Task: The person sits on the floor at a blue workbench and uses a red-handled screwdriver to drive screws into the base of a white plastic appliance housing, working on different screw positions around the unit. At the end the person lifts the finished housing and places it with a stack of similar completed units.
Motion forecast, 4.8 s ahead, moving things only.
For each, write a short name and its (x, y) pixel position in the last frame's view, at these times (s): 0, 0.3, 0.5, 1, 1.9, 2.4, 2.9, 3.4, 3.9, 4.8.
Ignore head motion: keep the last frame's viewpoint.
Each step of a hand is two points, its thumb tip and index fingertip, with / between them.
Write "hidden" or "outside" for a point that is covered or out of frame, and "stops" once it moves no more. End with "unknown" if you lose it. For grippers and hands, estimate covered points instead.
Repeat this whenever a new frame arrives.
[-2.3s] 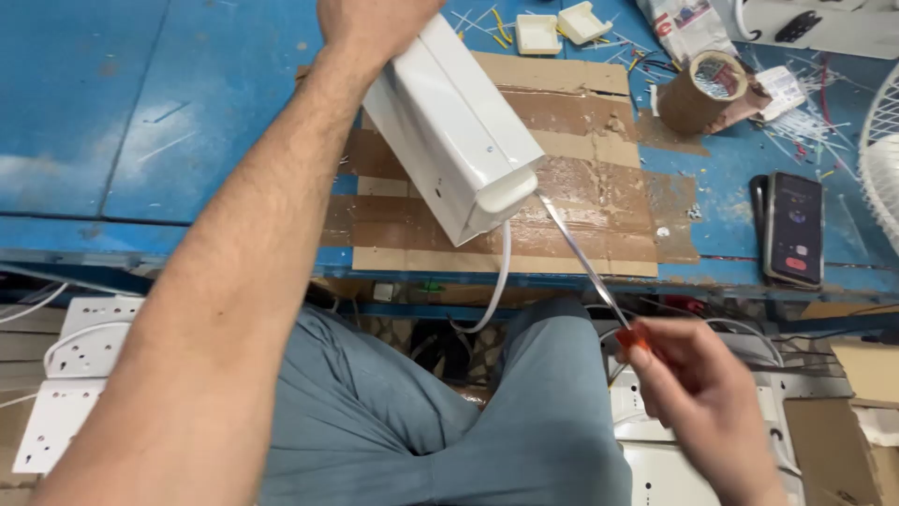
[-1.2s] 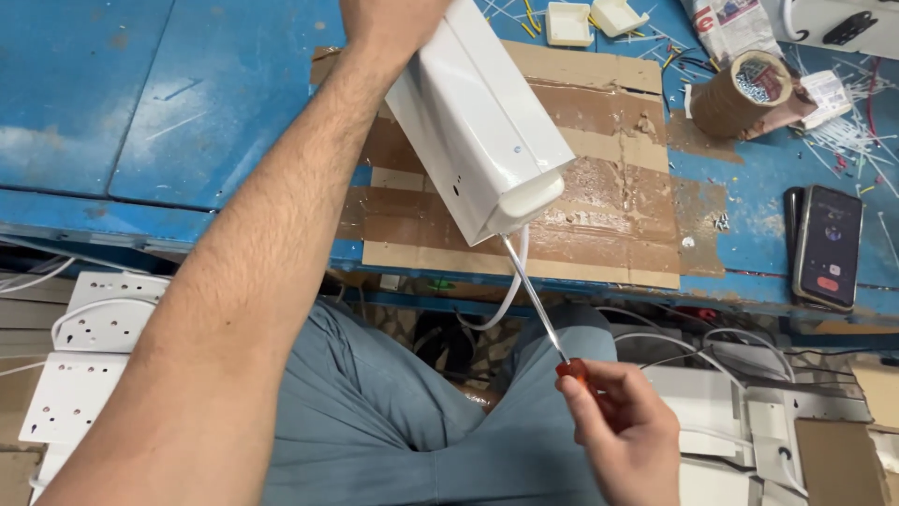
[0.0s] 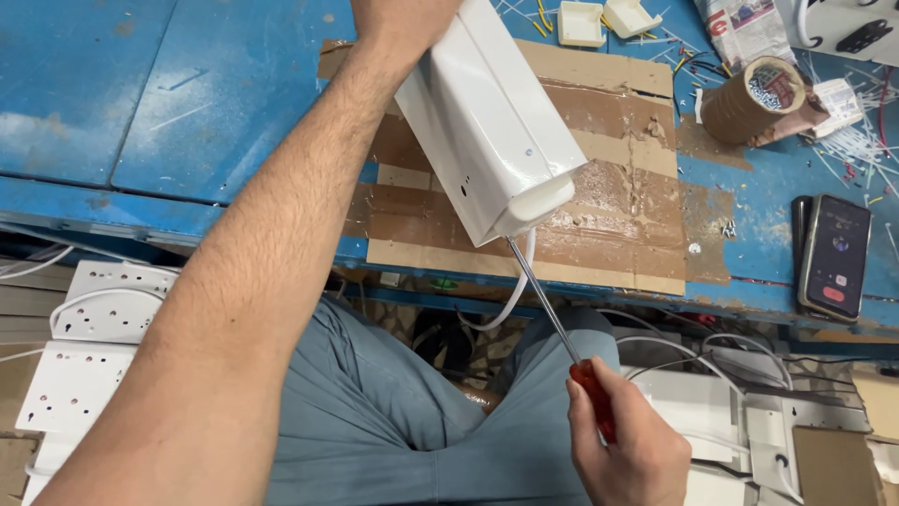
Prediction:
right hand: (572, 388)/(596, 360) (584, 375)/(576, 360) (585, 375)/(575, 366) (585, 388)/(585, 369) (600, 379)/(566, 382) (581, 399)/(576, 379) (585, 385)/(576, 371) (579, 384)/(572, 369) (592, 374)/(562, 371) (561, 412)/(582, 371)

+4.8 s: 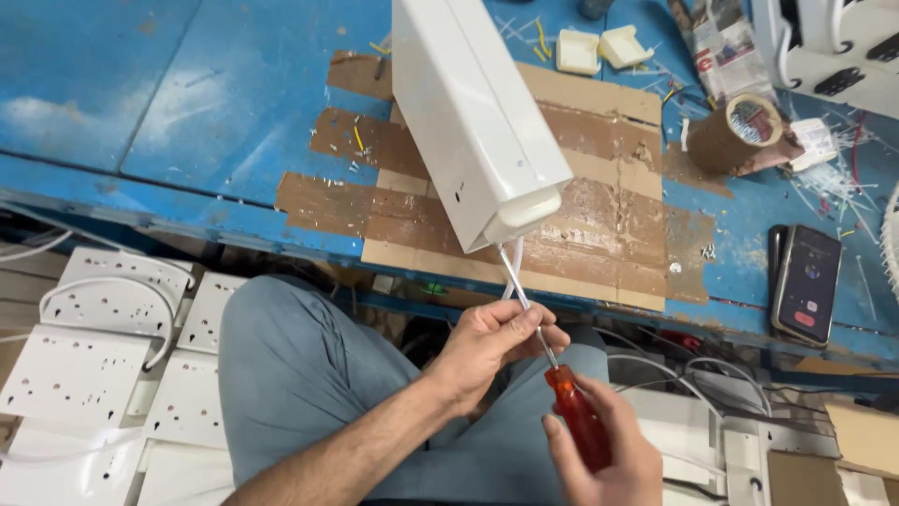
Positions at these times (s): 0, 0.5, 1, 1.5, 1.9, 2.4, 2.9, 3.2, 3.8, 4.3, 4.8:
red-handled screwdriver: (553, 363) (562, 379) (555, 378) (556, 377) (557, 373) (551, 374) (548, 376) (556, 372) (556, 373) (554, 369) (546, 369)
left hand: (532, 312)/(550, 324) (538, 322)/(548, 336) (537, 318)/(545, 337) (535, 310)/(544, 328) (530, 305)/(548, 323) (522, 301)/(544, 315) (516, 294)/(543, 310) (517, 281)/(538, 294) (521, 223)/(537, 229) (519, 217)/(531, 232) (516, 215)/(530, 232)
right hand: (557, 415)/(578, 377) (611, 414)/(567, 416) (594, 421)/(563, 431) (582, 425)/(567, 414) (568, 432)/(590, 396) (552, 421)/(573, 388) (566, 427)/(568, 399) (560, 422)/(582, 389) (575, 423)/(574, 387) (606, 415)/(554, 382) (547, 418)/(563, 377)

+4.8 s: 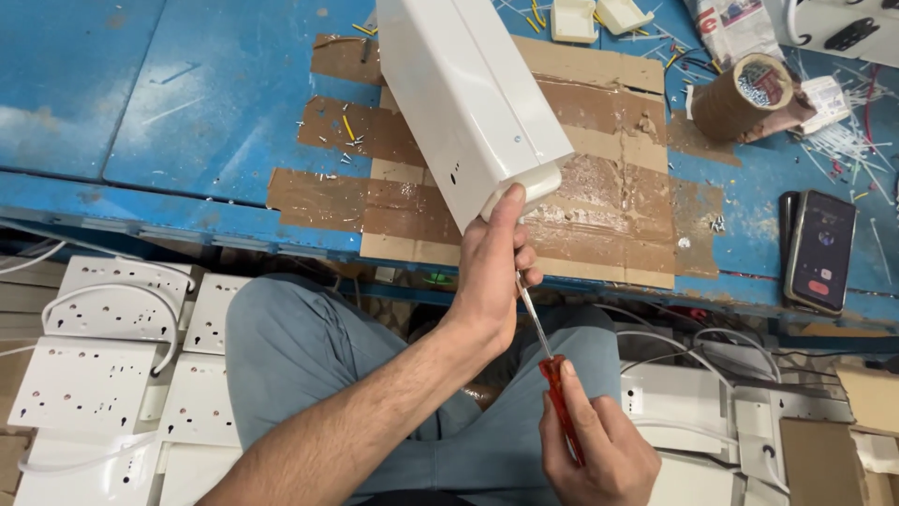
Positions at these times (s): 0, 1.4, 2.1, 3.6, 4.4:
left hand: (512, 196)/(527, 212) (510, 201)/(516, 225) (509, 203)/(515, 223) (504, 205)/(510, 235) (503, 207)/(509, 233)
right hand: (550, 403)/(566, 362) (574, 402)/(559, 364) (594, 392)/(549, 367) (573, 405)/(551, 370) (553, 403)/(559, 365)

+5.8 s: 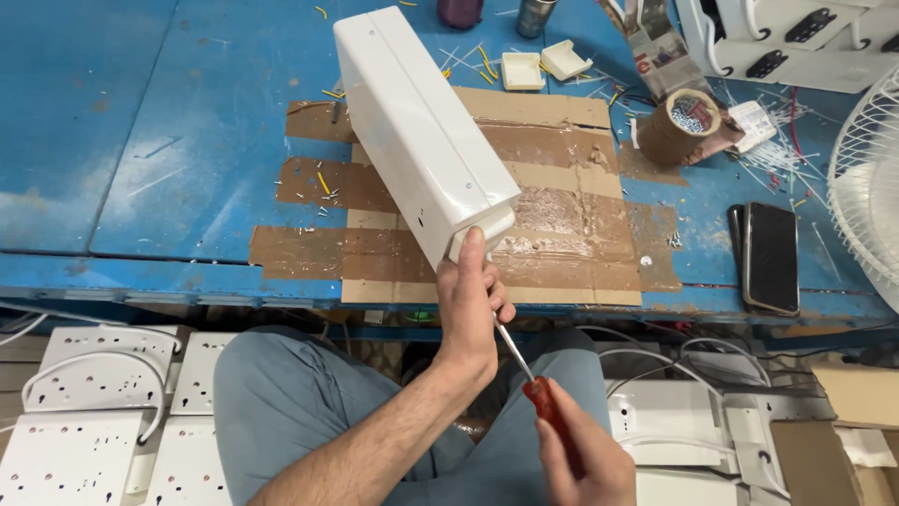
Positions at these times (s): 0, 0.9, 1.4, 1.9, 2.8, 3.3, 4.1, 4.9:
left hand: (472, 236)/(487, 261) (472, 238)/(491, 255) (474, 236)/(490, 255) (474, 238)/(493, 250) (468, 277)/(476, 257) (468, 276)/(476, 260) (464, 277)/(474, 259) (464, 273)/(470, 247)
right hand: (543, 423)/(549, 382) (527, 422)/(551, 387) (539, 423)/(549, 389) (558, 416)/(546, 385) (550, 406)/(534, 375) (598, 411)/(553, 387) (585, 421)/(551, 387) (572, 443)/(553, 392)

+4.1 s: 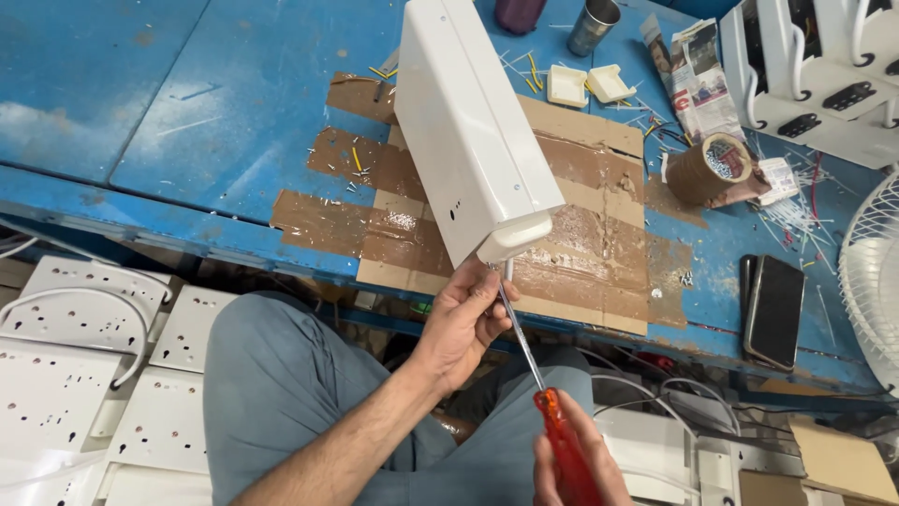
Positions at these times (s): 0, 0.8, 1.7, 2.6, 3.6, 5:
right hand: (588, 439)/(557, 399) (571, 459)/(556, 405) (579, 430)/(548, 386) (552, 414)/(562, 377) (572, 408)/(539, 375) (549, 427)/(557, 388)

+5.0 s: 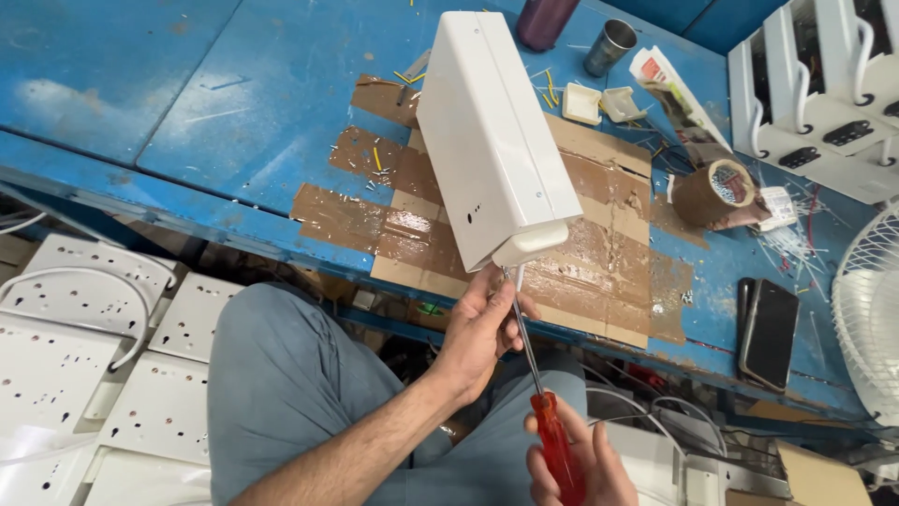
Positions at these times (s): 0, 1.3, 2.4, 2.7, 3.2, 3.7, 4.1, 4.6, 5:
red-handled screwdriver: (539, 391) (537, 388) (543, 412) (541, 403) (543, 397) stops
left hand: (507, 285)/(516, 255) (505, 283)/(514, 251) (502, 294)/(521, 284) (501, 288)/(513, 275) (513, 293)/(520, 262) stops
right hand: (556, 435)/(565, 398) (535, 431)/(558, 389) (543, 451)/(568, 423) (542, 445)/(562, 415) (570, 425)/(544, 403) (535, 418)/(552, 390) (574, 434)/(526, 410) (538, 430)/(564, 400) (553, 434)/(545, 410)

